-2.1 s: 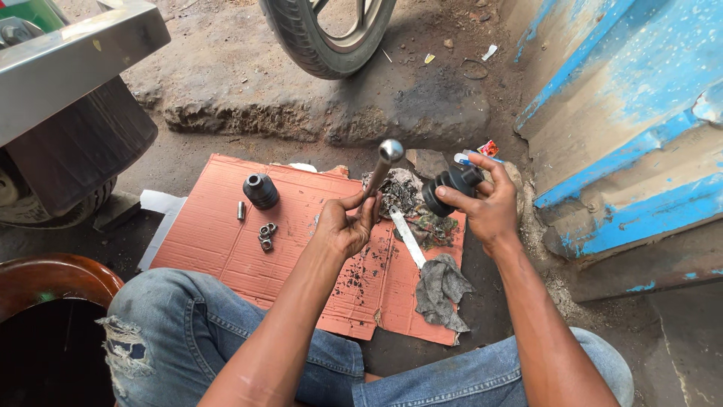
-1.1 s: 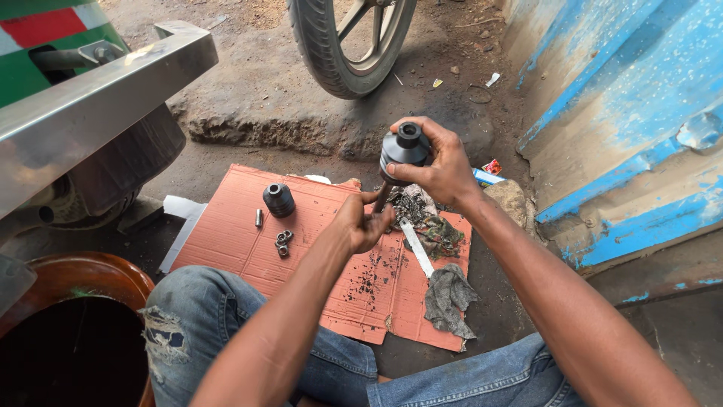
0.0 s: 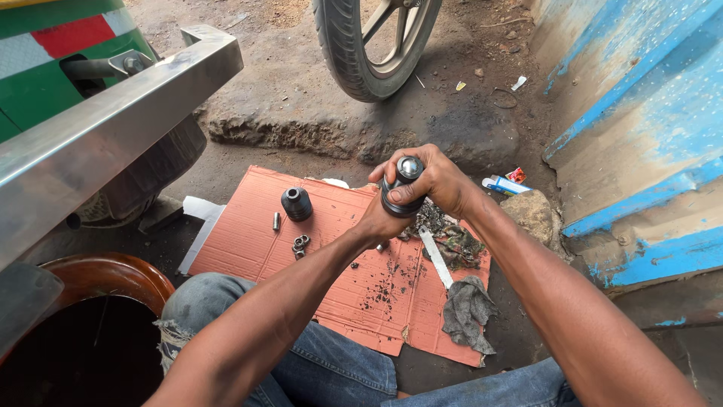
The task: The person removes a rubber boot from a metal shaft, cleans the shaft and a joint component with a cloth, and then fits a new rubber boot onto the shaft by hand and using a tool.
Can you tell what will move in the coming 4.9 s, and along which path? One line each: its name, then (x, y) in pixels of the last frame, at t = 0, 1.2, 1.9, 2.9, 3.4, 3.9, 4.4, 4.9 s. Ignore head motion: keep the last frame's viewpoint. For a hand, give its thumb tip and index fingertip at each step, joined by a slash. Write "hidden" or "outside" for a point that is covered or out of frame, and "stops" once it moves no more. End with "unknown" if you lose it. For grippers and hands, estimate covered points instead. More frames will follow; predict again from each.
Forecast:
metal axle shaft: (392, 209) (410, 209) (410, 192) (408, 205) (408, 203) (410, 213) (386, 197) (385, 202)
black ribbed rubber boot: (403, 187) (420, 199) (392, 239) (390, 241) (388, 243) (387, 242) (383, 241) (384, 232)
grey cloth rag: (468, 313) (468, 313) (468, 313) (436, 174) (452, 167) (449, 173) (477, 331) (477, 331)
left hand: (415, 218)/(414, 201) (428, 229)/(430, 205) (436, 183)/(432, 176) (435, 203)/(432, 196) (433, 200)/(431, 195) (442, 209)/(425, 194) (404, 178)/(396, 179) (403, 187)/(393, 183)
right hand: (396, 204)/(392, 184) (413, 216)/(412, 197) (400, 228)/(405, 184) (442, 182)/(431, 166) (456, 195)/(437, 144) (433, 164)/(435, 155) (408, 275)/(411, 257) (305, 216)/(296, 193)

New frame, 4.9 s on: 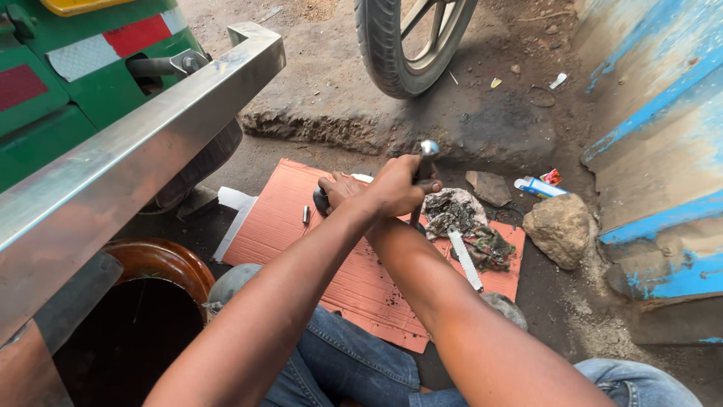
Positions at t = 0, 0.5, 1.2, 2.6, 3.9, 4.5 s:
metal axle shaft: (418, 201) (423, 207) (437, 206) (439, 223) (443, 216) (445, 213)
black ribbed rubber boot: (416, 232) (406, 256) (420, 245) (422, 258) (425, 250) (423, 249)
black ribbed rubber boot: (323, 200) (357, 261) (552, 201) (504, 188) (497, 180) (493, 176)
left hand: (438, 187)/(427, 183) (448, 189)/(438, 184) (465, 189)/(455, 188) (504, 197)/(464, 141) (475, 175)/(468, 173) (470, 173)/(460, 188)
right hand: (334, 211)/(326, 188) (354, 253)/(355, 237) (554, 150)/(523, 161) (504, 177)/(476, 154) (490, 167)/(475, 146) (488, 168)/(475, 151)

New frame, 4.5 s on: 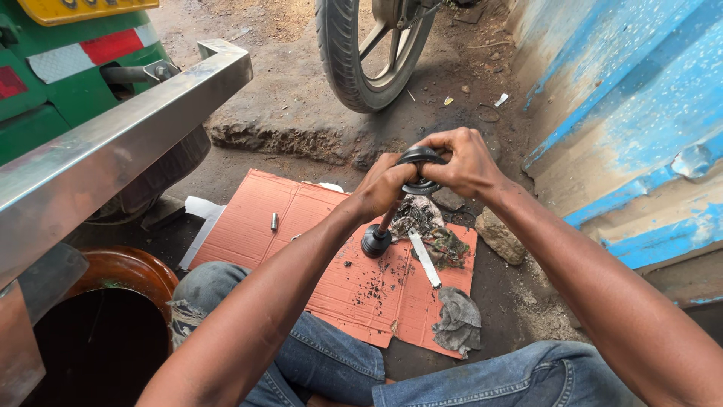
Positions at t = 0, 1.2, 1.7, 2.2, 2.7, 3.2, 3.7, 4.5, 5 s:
metal axle shaft: (393, 208) (386, 216) (384, 213) (386, 215) (389, 209) (396, 216) (374, 198) (374, 230) (377, 225)
black ribbed rubber boot: (375, 241) (372, 242) (372, 242) (375, 242) (374, 234) (376, 239) (349, 242) (305, 247) (322, 242)
black ribbed rubber boot: (420, 170) (412, 170) (412, 169) (410, 168) (409, 175) (411, 194) (398, 176) (416, 216) (414, 213)
grey cloth rag: (458, 321) (458, 321) (458, 321) (458, 321) (458, 321) (458, 321) (457, 323) (424, 265) (450, 251)
left hand: (412, 172)/(405, 187) (408, 179)/(410, 188) (407, 177)/(410, 191) (405, 175)/(413, 188) (411, 169)/(420, 171) (414, 225)/(413, 187) (413, 214)/(386, 174) (423, 252)/(386, 222) (421, 248)/(399, 234)
right hand: (426, 167)/(417, 154) (417, 169)/(413, 159) (418, 166)/(409, 166) (412, 161)/(405, 160) (418, 140)/(398, 154) (451, 149)/(416, 161) (450, 303)/(472, 287) (422, 245)/(416, 241) (450, 244)/(444, 227)

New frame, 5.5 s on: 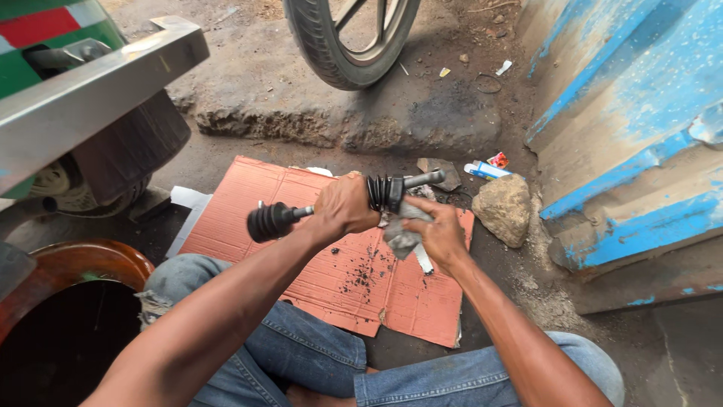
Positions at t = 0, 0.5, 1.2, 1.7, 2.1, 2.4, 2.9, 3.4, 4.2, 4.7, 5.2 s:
metal axle shaft: (346, 202) (329, 206) (337, 204) (319, 212) (327, 215) (311, 208) (307, 224) (319, 223) (329, 228) stops
black ribbed rubber boot: (270, 222) (247, 204) (259, 173) (240, 199) (249, 181) (230, 180) (224, 236) (236, 238) (244, 245) (248, 252) (245, 254)
black ribbed rubber boot: (384, 193) (375, 207) (385, 218) (368, 219) (373, 233) (358, 225) (355, 219) (366, 216) (373, 220) (376, 220) (372, 215)
grey cloth rag: (406, 226) (414, 206) (449, 236) (397, 227) (418, 233) (421, 261) (407, 309) (396, 338) (429, 275) (431, 260) (424, 286)
left hand: (369, 213)/(358, 205) (345, 223)/(341, 217) (348, 214)/(348, 207) (334, 225)/(335, 213) (349, 219)/(341, 215) (337, 212)/(328, 210) (343, 246)/(327, 233) (354, 239)/(340, 235) (362, 243)/(353, 242) (363, 244)/(349, 241) (361, 240)/(346, 235)
right hand: (402, 224)/(400, 201) (423, 215)/(427, 189) (440, 219)/(443, 220) (404, 235)/(404, 212) (423, 235)/(413, 226) (424, 271)/(425, 256) (425, 288)/(417, 280) (383, 335)/(380, 325) (417, 245)/(412, 242) (431, 222)/(426, 215) (410, 263)/(410, 255)

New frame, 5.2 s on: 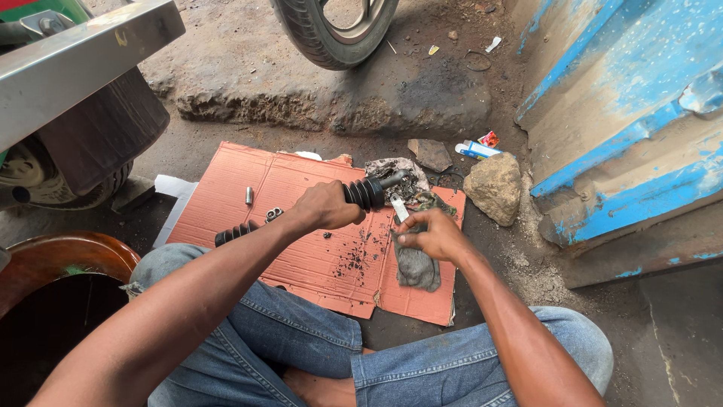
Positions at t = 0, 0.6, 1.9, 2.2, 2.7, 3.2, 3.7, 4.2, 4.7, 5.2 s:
metal axle shaft: (322, 206) (321, 202) (344, 215) (343, 213) (350, 212) (351, 218) (355, 219) (352, 220) (345, 220) (339, 215)
black ribbed rubber boot: (235, 234) (235, 228) (261, 240) (261, 228) (268, 232) (269, 239) (276, 245) (271, 242) (264, 243) (256, 218)
black ribbed rubber boot: (364, 193) (362, 189) (390, 204) (390, 203) (397, 203) (398, 209) (401, 206) (400, 210) (393, 208) (390, 216)
grey cloth rag: (416, 260) (412, 245) (412, 238) (417, 236) (420, 235) (420, 233) (420, 231) (422, 230) (415, 228) (417, 235)
left hand: (352, 218)/(337, 214) (350, 212)/(334, 208) (371, 224)/(358, 210) (367, 223)/(357, 203) (373, 223)/(363, 205) (374, 230)/(364, 207) (381, 227)/(370, 204) (374, 228)/(367, 205) (367, 227)/(360, 205) (358, 228)/(356, 206)
right hand: (403, 241)/(402, 233) (406, 250)/(410, 234) (425, 199)/(427, 193) (428, 199)/(435, 190) (432, 196)/(438, 196) (436, 203)/(442, 198) (435, 202)/(435, 197) (438, 207)/(454, 194) (430, 204)/(429, 198) (432, 217)/(421, 201)

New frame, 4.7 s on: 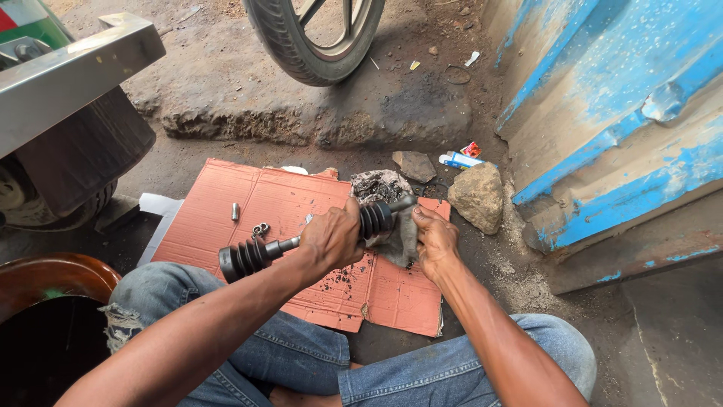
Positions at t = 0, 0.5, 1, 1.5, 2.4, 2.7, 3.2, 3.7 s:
metal axle shaft: (328, 233) (322, 229) (316, 232) (311, 238) (298, 226) (281, 214) (217, 197) (230, 215)
black ribbed rubber boot: (245, 260) (237, 234) (231, 242) (228, 232) (208, 234) (195, 223) (144, 225) (170, 244)
black ribbed rubber boot: (375, 219) (373, 228) (365, 228) (361, 241) (346, 222) (329, 210) (261, 178) (269, 197)
grey cloth rag: (399, 239) (401, 246) (401, 245) (405, 250) (381, 239) (393, 239) (428, 254) (382, 258)
left hand: (350, 240)/(342, 218) (341, 241)/(339, 219) (337, 247)/(333, 223) (330, 253)/(329, 233) (316, 240)/(312, 219) (303, 226)/(299, 206) (246, 204)/(240, 182) (266, 220)/(248, 202)
right hand: (413, 214)/(412, 208) (415, 227)/(404, 212) (408, 205)/(400, 212) (443, 179)/(438, 187) (384, 254)/(394, 258) (405, 233)/(408, 235) (412, 244)/(417, 237) (384, 262)/(403, 259)

